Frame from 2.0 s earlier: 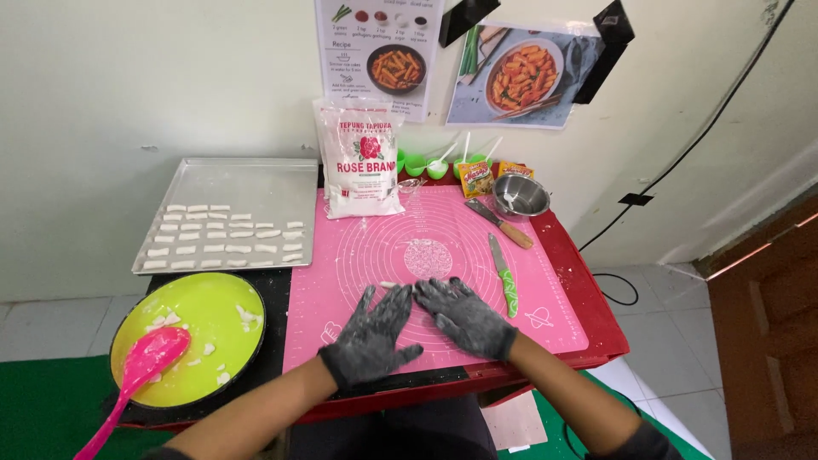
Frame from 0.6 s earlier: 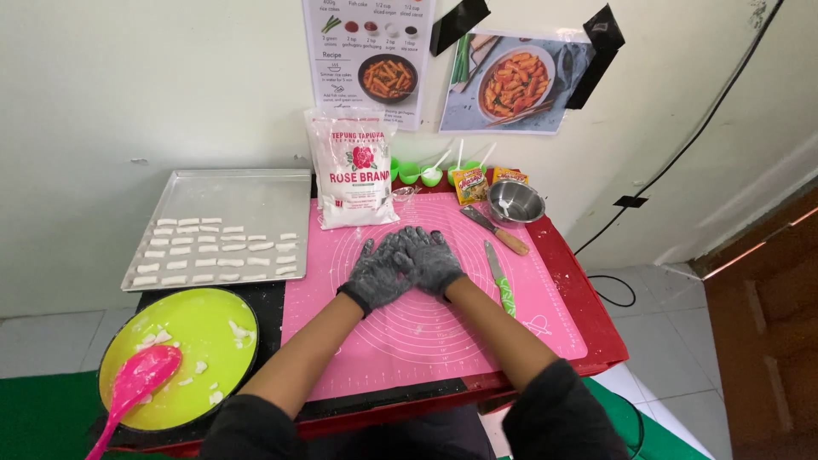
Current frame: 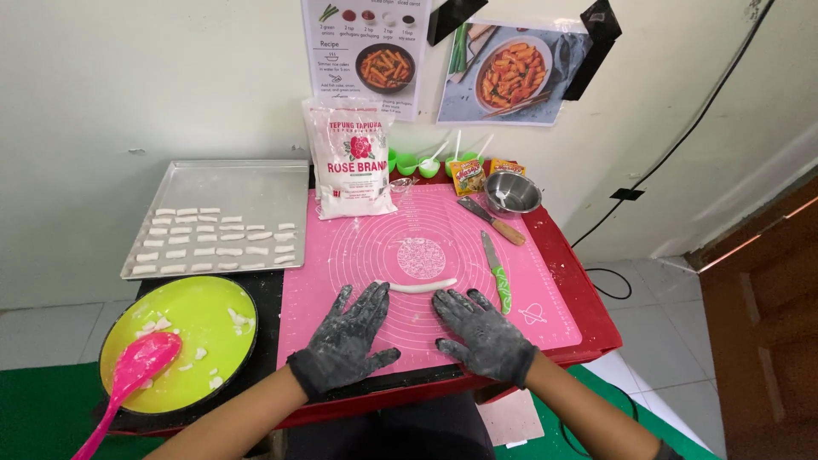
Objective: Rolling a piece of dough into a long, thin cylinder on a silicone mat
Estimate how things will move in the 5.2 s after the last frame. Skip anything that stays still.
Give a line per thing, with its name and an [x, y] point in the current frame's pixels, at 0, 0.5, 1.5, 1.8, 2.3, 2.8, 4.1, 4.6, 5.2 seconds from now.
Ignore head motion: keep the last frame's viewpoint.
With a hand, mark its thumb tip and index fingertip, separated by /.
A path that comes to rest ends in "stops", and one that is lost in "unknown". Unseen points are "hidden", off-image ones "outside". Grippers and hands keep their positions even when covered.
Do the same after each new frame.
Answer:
left hand: [397, 353]/[388, 297] [425, 313]/[415, 271] [416, 317]/[414, 268] [418, 367]/[406, 305] [431, 330]/[417, 281] [415, 252]/[407, 225] [423, 323]/[412, 275] [409, 248]/[401, 222] [418, 307]/[409, 260]
right hand: [436, 344]/[432, 300] [409, 312]/[407, 271] [413, 303]/[410, 266] [449, 334]/[445, 292] [418, 308]/[419, 275] [407, 246]/[405, 217] [416, 314]/[410, 280] [407, 253]/[402, 223] [408, 291]/[405, 257]

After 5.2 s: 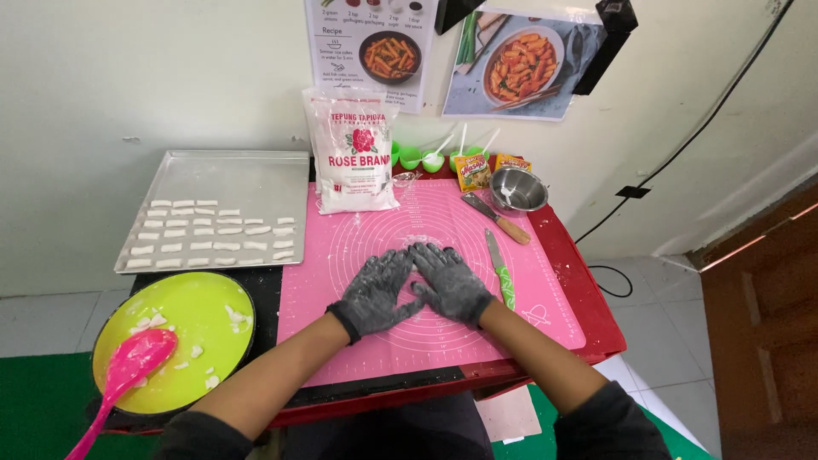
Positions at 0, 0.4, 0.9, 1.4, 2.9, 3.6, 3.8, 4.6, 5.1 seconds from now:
left hand: [421, 306]/[413, 257] [417, 354]/[403, 297] [426, 336]/[414, 283] [411, 251]/[404, 225] [432, 342]/[412, 289] [417, 266]/[410, 231] [413, 257]/[407, 229] [420, 342]/[412, 285] [424, 288]/[418, 246]
right hand: [411, 289]/[409, 255] [428, 334]/[421, 293] [420, 323]/[414, 282] [401, 244]/[402, 214] [426, 323]/[429, 282] [405, 246]/[407, 221] [403, 231]/[404, 208] [443, 323]/[436, 283] [415, 287]/[412, 252]

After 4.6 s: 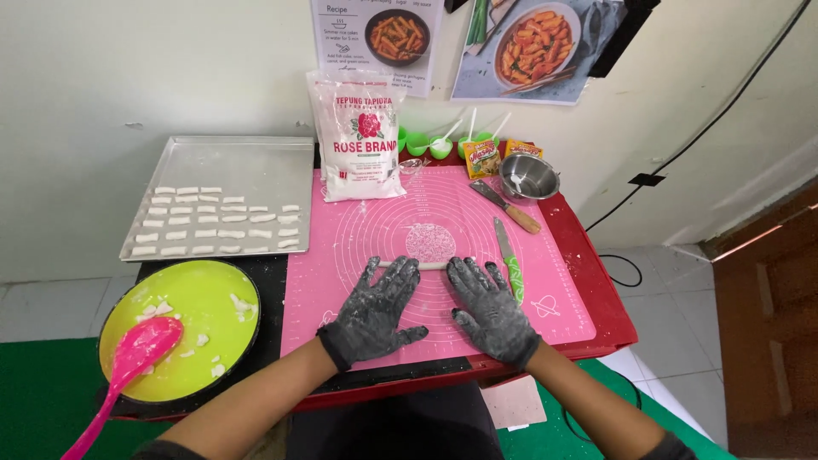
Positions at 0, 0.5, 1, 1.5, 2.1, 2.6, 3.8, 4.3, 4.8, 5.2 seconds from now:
left hand: [427, 332]/[419, 275] [431, 278]/[425, 235] [416, 236]/[414, 206] [423, 314]/[425, 268] [436, 294]/[427, 251] [419, 230]/[413, 201] [432, 301]/[422, 254] [421, 241]/[415, 205] [416, 311]/[417, 264] [363, 321]/[343, 269]
right hand: [450, 313]/[443, 273] [421, 276]/[419, 241] [417, 230]/[416, 207] [437, 304]/[428, 265] [431, 292]/[426, 256] [420, 221]/[418, 199] [424, 296]/[418, 258] [415, 230]/[414, 206] [428, 296]/[422, 259] [496, 287]/[493, 247]

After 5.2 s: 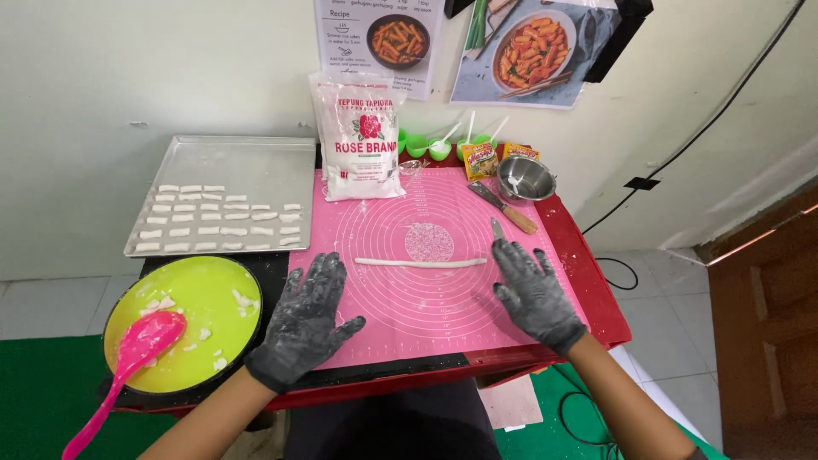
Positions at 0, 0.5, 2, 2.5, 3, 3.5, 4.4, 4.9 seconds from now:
white dough rope: [422, 264] [422, 264] [377, 261] [422, 266] [426, 267] [420, 251] [399, 245] [389, 240]
left hand: [362, 320]/[343, 268] [361, 324]/[339, 273] [441, 311]/[438, 261] [371, 308]/[350, 257] [405, 322]/[400, 270] [421, 267]/[415, 227] [390, 247]/[383, 227] [378, 242]/[364, 221]
right hand: [494, 286]/[491, 247] [503, 281]/[509, 245] [438, 285]/[433, 250] [506, 287]/[504, 255] [461, 301]/[454, 265] [428, 242]/[432, 215] [401, 248]/[404, 218] [380, 205]/[392, 179]

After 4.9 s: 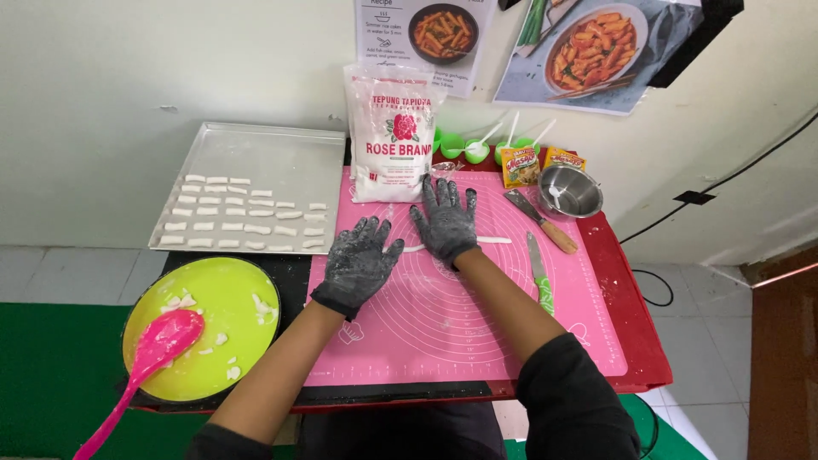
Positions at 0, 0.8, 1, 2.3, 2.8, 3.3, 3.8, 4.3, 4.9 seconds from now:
white dough rope: [417, 248] [441, 254] stops
green-handled knife: [541, 277] [541, 277] [541, 277] [477, 275] [442, 287] [438, 289] stops
left hand: [406, 253]/[393, 228] [373, 262]/[380, 232] [378, 265]/[391, 235] [356, 226]/[344, 210] [357, 243]/[345, 206] stops
right hand: [410, 211]/[425, 183] [554, 274]/[569, 243] [550, 296]/[566, 269] [473, 306]/[482, 280] [440, 315]/[454, 283] [438, 316]/[446, 285] [435, 314]/[445, 284] [427, 321]/[437, 288] [428, 319]/[442, 287]

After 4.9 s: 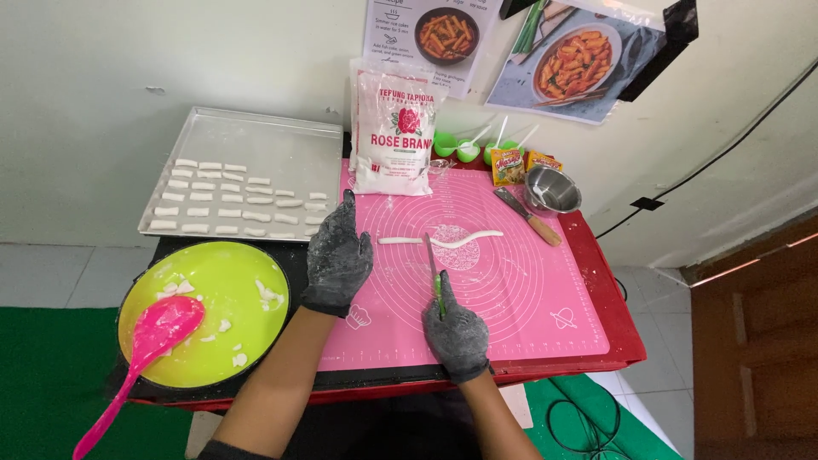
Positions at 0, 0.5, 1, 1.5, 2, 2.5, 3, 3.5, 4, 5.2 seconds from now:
green-handled knife: [436, 279] [476, 273] [468, 279] [468, 280] [465, 279] [465, 276] [466, 281] [478, 275] stops
left hand: [363, 230]/[348, 200] [363, 231]/[349, 201] [363, 232]/[349, 200] [363, 234]/[348, 200] [362, 234]/[348, 202] [368, 238]/[363, 199] [439, 259]/[436, 238] [446, 237]/[437, 231] [378, 231]/[370, 224] [303, 197]/[328, 200]
right hand: [431, 307]/[441, 277] [476, 299]/[483, 271] [471, 308]/[476, 278] [471, 308]/[475, 277] [464, 305]/[466, 278] [468, 304]/[474, 280] [469, 307]/[473, 279] [480, 302]/[486, 277] [475, 300]/[481, 278] [477, 296]/[483, 275]

